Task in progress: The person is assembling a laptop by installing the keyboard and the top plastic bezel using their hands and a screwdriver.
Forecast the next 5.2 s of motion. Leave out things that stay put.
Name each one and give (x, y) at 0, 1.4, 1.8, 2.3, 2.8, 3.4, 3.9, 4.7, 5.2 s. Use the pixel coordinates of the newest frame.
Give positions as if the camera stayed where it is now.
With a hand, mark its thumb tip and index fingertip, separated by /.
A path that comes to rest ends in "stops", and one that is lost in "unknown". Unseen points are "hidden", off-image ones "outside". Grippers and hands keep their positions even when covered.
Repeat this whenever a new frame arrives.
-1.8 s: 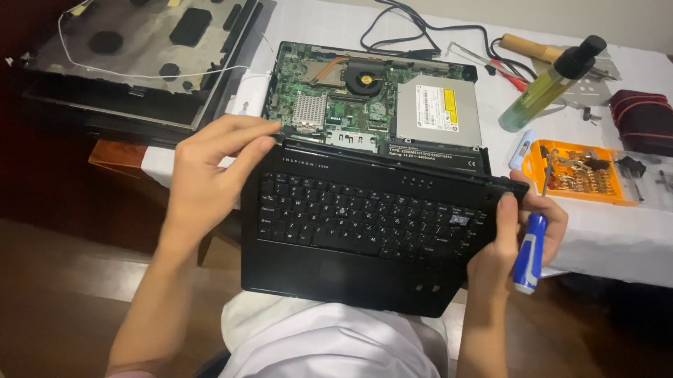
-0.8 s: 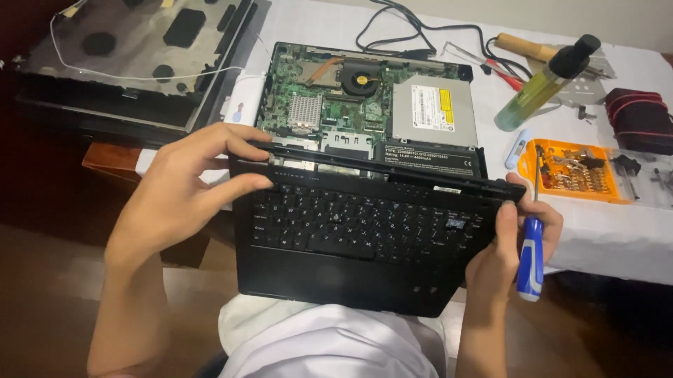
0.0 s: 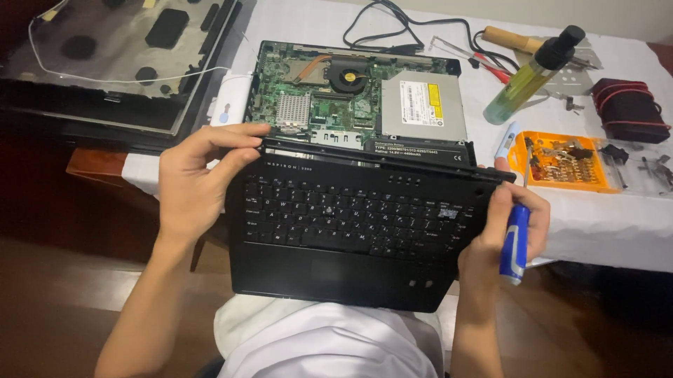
left hand: (257, 147)/(256, 145) (254, 159)/(259, 145) (258, 152)/(260, 139) (270, 168)/(258, 143) (264, 159)/(255, 140) (240, 149)/(245, 138) (241, 149)/(245, 139) (254, 172)/(246, 132) (236, 174)/(242, 132)
right hand: (500, 188)/(506, 189) (484, 188)/(495, 188) (482, 187)/(499, 187) (478, 186)/(496, 187) (483, 192)/(510, 193) (480, 192)/(512, 174) (480, 194)/(512, 175) (466, 193)/(506, 174) (467, 195)/(507, 175)

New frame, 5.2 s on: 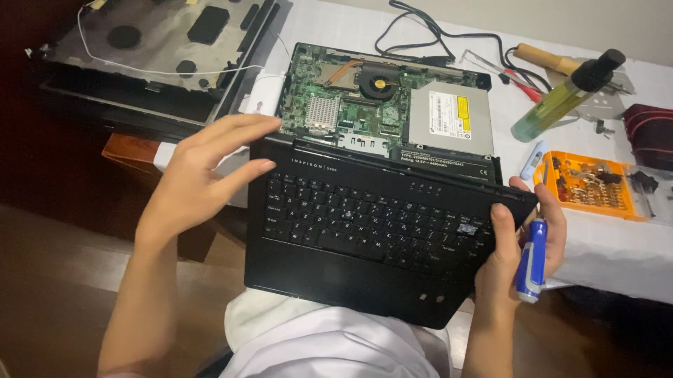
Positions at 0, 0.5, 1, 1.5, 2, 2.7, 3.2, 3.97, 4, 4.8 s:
left hand: (271, 165)/(280, 124) (285, 175)/(276, 135) (287, 177)/(272, 139) (286, 161)/(274, 146) (286, 163)/(259, 157) (283, 149)/(264, 146) (287, 154)/(271, 142) (289, 136)/(276, 142) (289, 137)/(277, 141) (300, 155)/(294, 145)
right hand: (497, 207)/(541, 190) (495, 206)/(539, 191) (499, 208)/(540, 191) (504, 209)/(530, 200) (512, 208)/(528, 202) (524, 209)/(525, 206) (520, 208)/(523, 207) (515, 208)/(531, 197) (515, 208)/(532, 197) (523, 210)/(531, 199)

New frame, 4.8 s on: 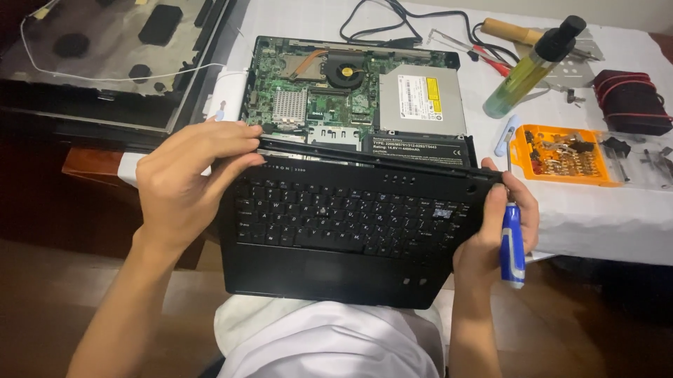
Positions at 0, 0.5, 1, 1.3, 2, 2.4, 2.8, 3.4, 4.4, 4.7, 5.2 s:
left hand: (263, 155)/(255, 145) (259, 156)/(252, 147) (265, 152)/(256, 141) (264, 155)/(258, 144) (267, 169)/(258, 143) (259, 171)/(261, 142) (232, 170)/(260, 147) (230, 170)/(254, 147) (249, 161)/(261, 134) (245, 163)/(256, 140) (281, 169)/(285, 148)
right hand: (497, 188)/(504, 177) (491, 190)/(498, 183) (490, 187)/(505, 173) (489, 191)/(500, 180) (484, 189)/(508, 172) (497, 190)/(508, 174) (493, 190)/(498, 189) stops

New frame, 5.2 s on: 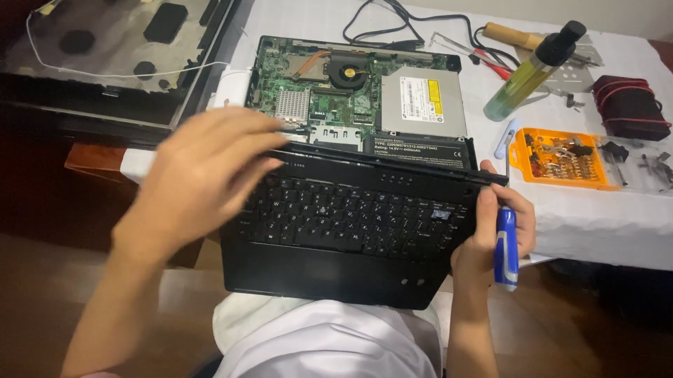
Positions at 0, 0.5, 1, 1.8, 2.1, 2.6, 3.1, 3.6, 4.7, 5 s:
left hand: (281, 166)/(285, 145) (306, 167)/(313, 165) (314, 161)/(294, 173) (317, 163)/(305, 170) (303, 163)/(315, 160) (228, 150)/(231, 133) (226, 158)/(231, 143) (240, 164)/(215, 163) (252, 138)/(237, 130) (252, 140)/(236, 127)
right hand: (484, 191)/(491, 189) (489, 193)/(492, 192) (487, 193)/(492, 189) (500, 195)/(492, 186) (493, 191)/(492, 187) (493, 190)/(496, 188) (495, 190)/(498, 189) (494, 188)/(496, 201) (487, 186)/(493, 188) (494, 190)/(497, 186)

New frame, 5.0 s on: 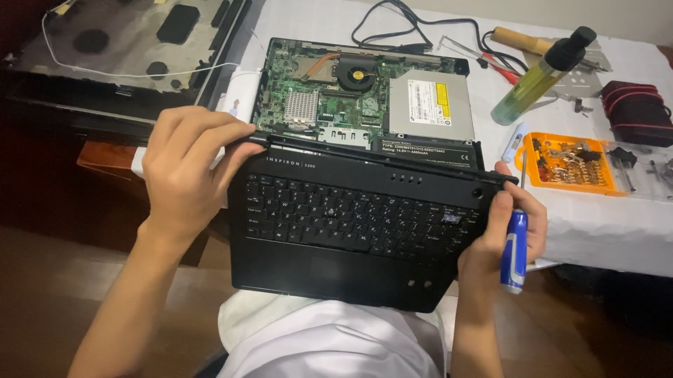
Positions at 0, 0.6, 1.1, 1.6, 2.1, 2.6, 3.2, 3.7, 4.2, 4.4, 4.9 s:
left hand: (264, 140)/(248, 127) (258, 151)/(250, 137) (258, 152)/(251, 141) (262, 155)/(253, 139) (261, 155)/(258, 131) (255, 164)/(252, 148) (249, 167)/(255, 139) (242, 164)/(253, 142) (243, 163)/(246, 154) (259, 171)/(247, 150) (277, 152)/(248, 144)

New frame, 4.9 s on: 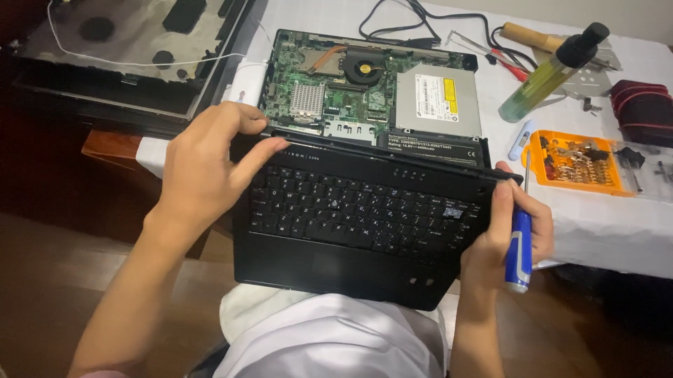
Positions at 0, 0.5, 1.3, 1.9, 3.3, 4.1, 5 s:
left hand: (282, 143)/(253, 135) (270, 150)/(258, 138) (267, 166)/(266, 134) (258, 149)/(263, 132) (266, 128)/(262, 123) (264, 163)/(266, 133) (263, 164)/(265, 131)

